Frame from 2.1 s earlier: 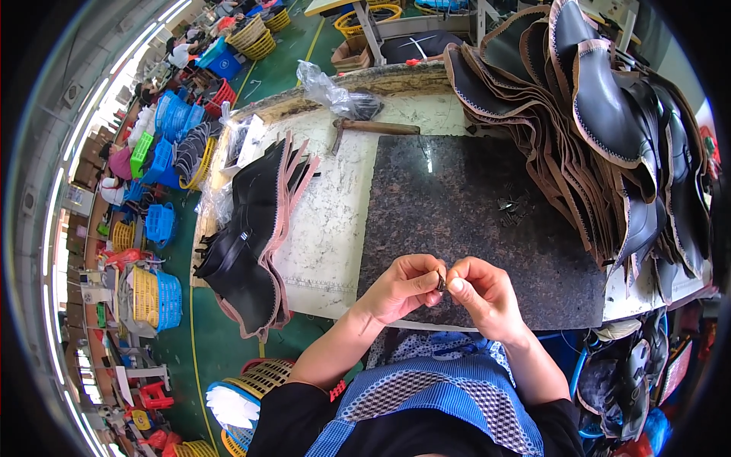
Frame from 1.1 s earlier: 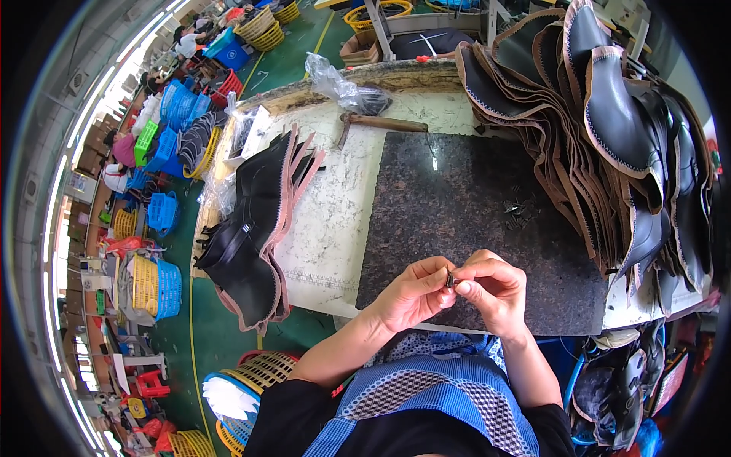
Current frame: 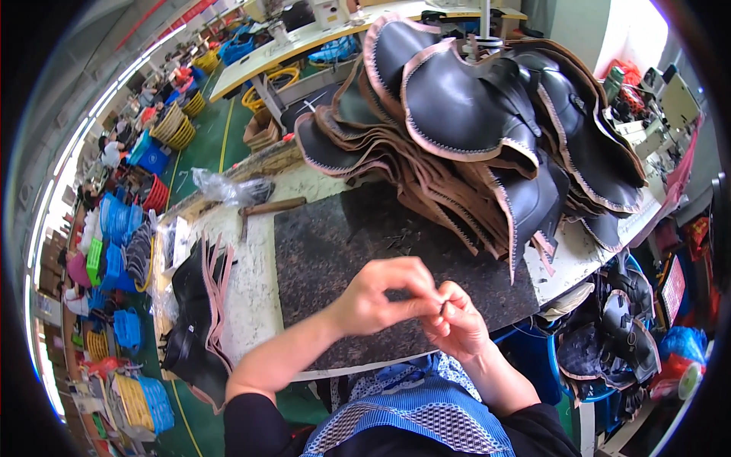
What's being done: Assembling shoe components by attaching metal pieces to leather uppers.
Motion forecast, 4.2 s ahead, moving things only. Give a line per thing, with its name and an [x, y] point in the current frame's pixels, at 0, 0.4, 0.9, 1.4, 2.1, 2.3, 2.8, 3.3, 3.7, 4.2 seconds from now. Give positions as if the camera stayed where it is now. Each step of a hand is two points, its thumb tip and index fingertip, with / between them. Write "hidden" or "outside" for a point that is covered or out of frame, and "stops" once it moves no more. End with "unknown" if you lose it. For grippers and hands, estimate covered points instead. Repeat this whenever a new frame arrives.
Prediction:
small metal buckle piece: [443, 307] [459, 349] [475, 327] [382, 316] [335, 293] [324, 295] [305, 302] [314, 314] [312, 308] [318, 314]
black leather shoe upper: [468, 109] [481, 117] [444, 158] [370, 343] [330, 328] [328, 324] [308, 297] [316, 301] [321, 287] [328, 297]
left hand: [436, 304]/[434, 299] [513, 114]/[523, 85] [463, 133]/[452, 102] [357, 323]/[326, 313] [317, 315]/[294, 307] [321, 311]/[297, 301] [307, 312]/[291, 291] [312, 323]/[299, 304] [312, 319]/[303, 295] [311, 320]/[314, 297]
right hand: [452, 306]/[444, 297] [470, 347]/[465, 340] [485, 325]/[484, 317] [391, 321]/[392, 315] [339, 293]/[337, 287] [334, 291]/[327, 285] [315, 301]/[314, 292] [318, 311]/[326, 267] [318, 309]/[315, 294] [321, 316]/[317, 295]

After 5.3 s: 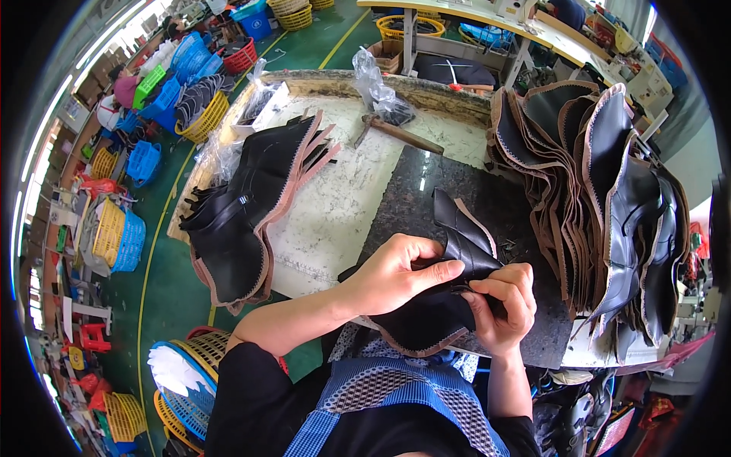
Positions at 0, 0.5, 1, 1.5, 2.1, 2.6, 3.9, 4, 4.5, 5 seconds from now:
small metal buckle piece: [463, 289] [459, 289] [445, 285] [441, 284] [448, 283] [451, 273] [229, 156] [224, 162] [228, 177] [232, 192]
black leather shoe upper: [440, 291] [443, 280] [439, 277] [446, 269] [459, 266] [461, 262] [253, 193] [242, 186] [230, 210] [230, 210]
small metal buckle piece: hidden hidden hidden hidden hidden hidden hidden hidden [496, 238] [455, 288]
left hand: [460, 268]/[459, 277] [456, 300]/[455, 277] [437, 291]/[442, 272] [433, 287]/[435, 260] [439, 293]/[446, 262] [439, 280]/[423, 266] [236, 163]/[243, 143] [227, 170]/[226, 164] [290, 192]/[290, 159] [449, 274]/[460, 278]
right hand: [461, 294]/[477, 285] [453, 294]/[489, 267] [447, 288]/[448, 258] [444, 285]/[452, 261] [448, 289]/[456, 259] [452, 280]/[461, 259] [417, 327]/[416, 297] [430, 320]/[429, 303] [502, 232]/[503, 227] [460, 286]/[465, 277]

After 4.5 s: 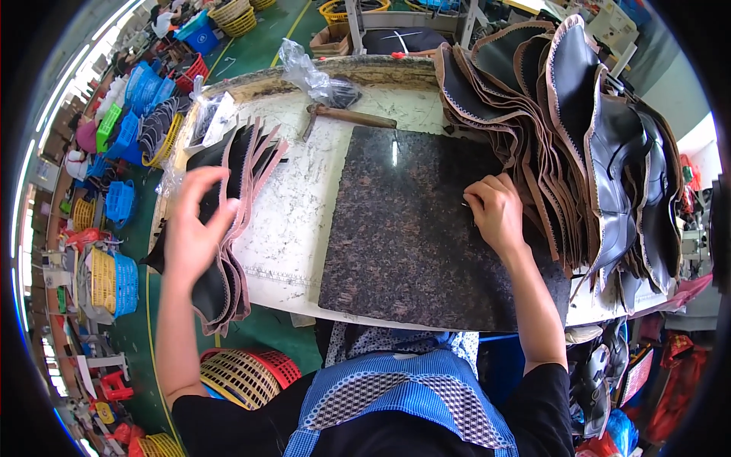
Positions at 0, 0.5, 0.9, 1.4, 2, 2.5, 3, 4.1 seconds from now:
small metal buckle piece: [177, 207] [185, 221] stops
small metal buckle piece: [466, 205] [424, 273] [415, 276] [417, 309] [411, 264] [465, 280] [582, 318] [578, 286]
black leather shoe upper: [617, 166] [617, 166] [617, 166] [617, 166] [617, 166] [617, 166] [617, 166] [532, 179]
left hand: [233, 209]/[224, 176] [415, 258]/[428, 260] [403, 275]/[407, 254] [411, 306]/[413, 314] [404, 264]/[410, 263] [457, 292]/[480, 265] [576, 318]/[588, 311] [497, 197]/[482, 155]
right hand: [471, 196]/[470, 190] [429, 269]/[431, 260] [421, 283]/[420, 275] [424, 319]/[428, 310] [429, 277]/[424, 261] [478, 281]/[472, 267] [583, 316]/[580, 307] [580, 292]/[589, 283]

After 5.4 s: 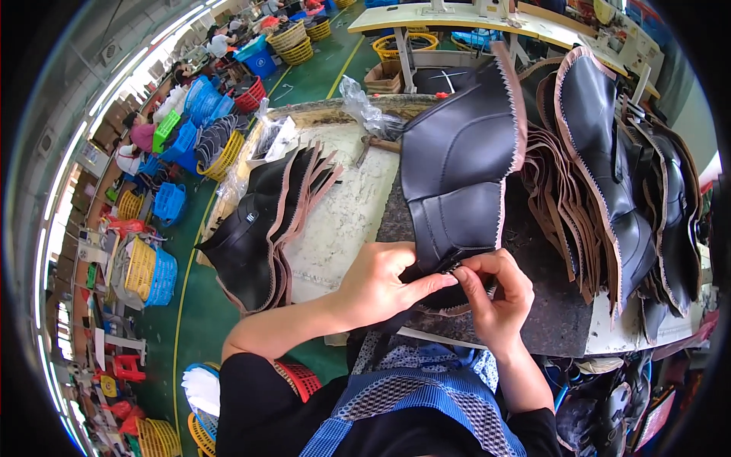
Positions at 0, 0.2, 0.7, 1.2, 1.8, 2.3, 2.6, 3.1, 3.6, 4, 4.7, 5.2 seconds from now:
small metal buckle piece: [451, 272] [445, 268] [444, 283] [448, 279] [446, 290] [452, 283] [455, 293] [294, 215] [268, 214] stops
black leather shoe upper: [457, 200] [442, 198] [492, 232] [493, 230] [498, 241] [502, 240] [499, 247] [327, 200] [270, 226] [264, 223] stops
small metal buckle piece: hidden hidden hidden hidden hidden hidden hidden hidden hidden [477, 217] [451, 290] [438, 285]
left hand: [449, 282]/[437, 265] [445, 281]/[437, 264] [439, 291]/[441, 275] [434, 286]/[431, 267] [437, 299]/[443, 270] [442, 289]/[431, 276] [443, 299]/[442, 287] [298, 227]/[304, 206] [260, 219]/[249, 204] [390, 264]/[391, 230] [444, 295]/[445, 283] [432, 293]/[430, 280]
right hand: [459, 270]/[469, 265] [453, 269]/[461, 264] [445, 286]/[456, 254] [447, 282]/[457, 258] [447, 293]/[454, 268] [454, 285]/[462, 265] [454, 294]/[461, 271] [424, 324]/[420, 302] [513, 217]/[517, 206] [482, 224]/[482, 221] [457, 289]/[460, 281] [455, 285]/[449, 270]

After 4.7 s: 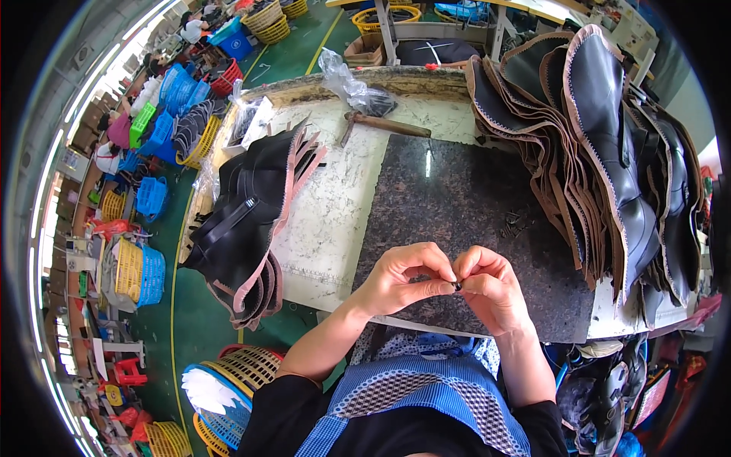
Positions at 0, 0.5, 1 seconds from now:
small metal buckle piece: [456, 284] [441, 280] [486, 283]
left hand: [448, 290]/[449, 277] [434, 288]/[432, 274] [478, 293]/[494, 269]
right hand: [463, 284]/[465, 274] [460, 280]/[453, 264] [496, 282]/[493, 269]

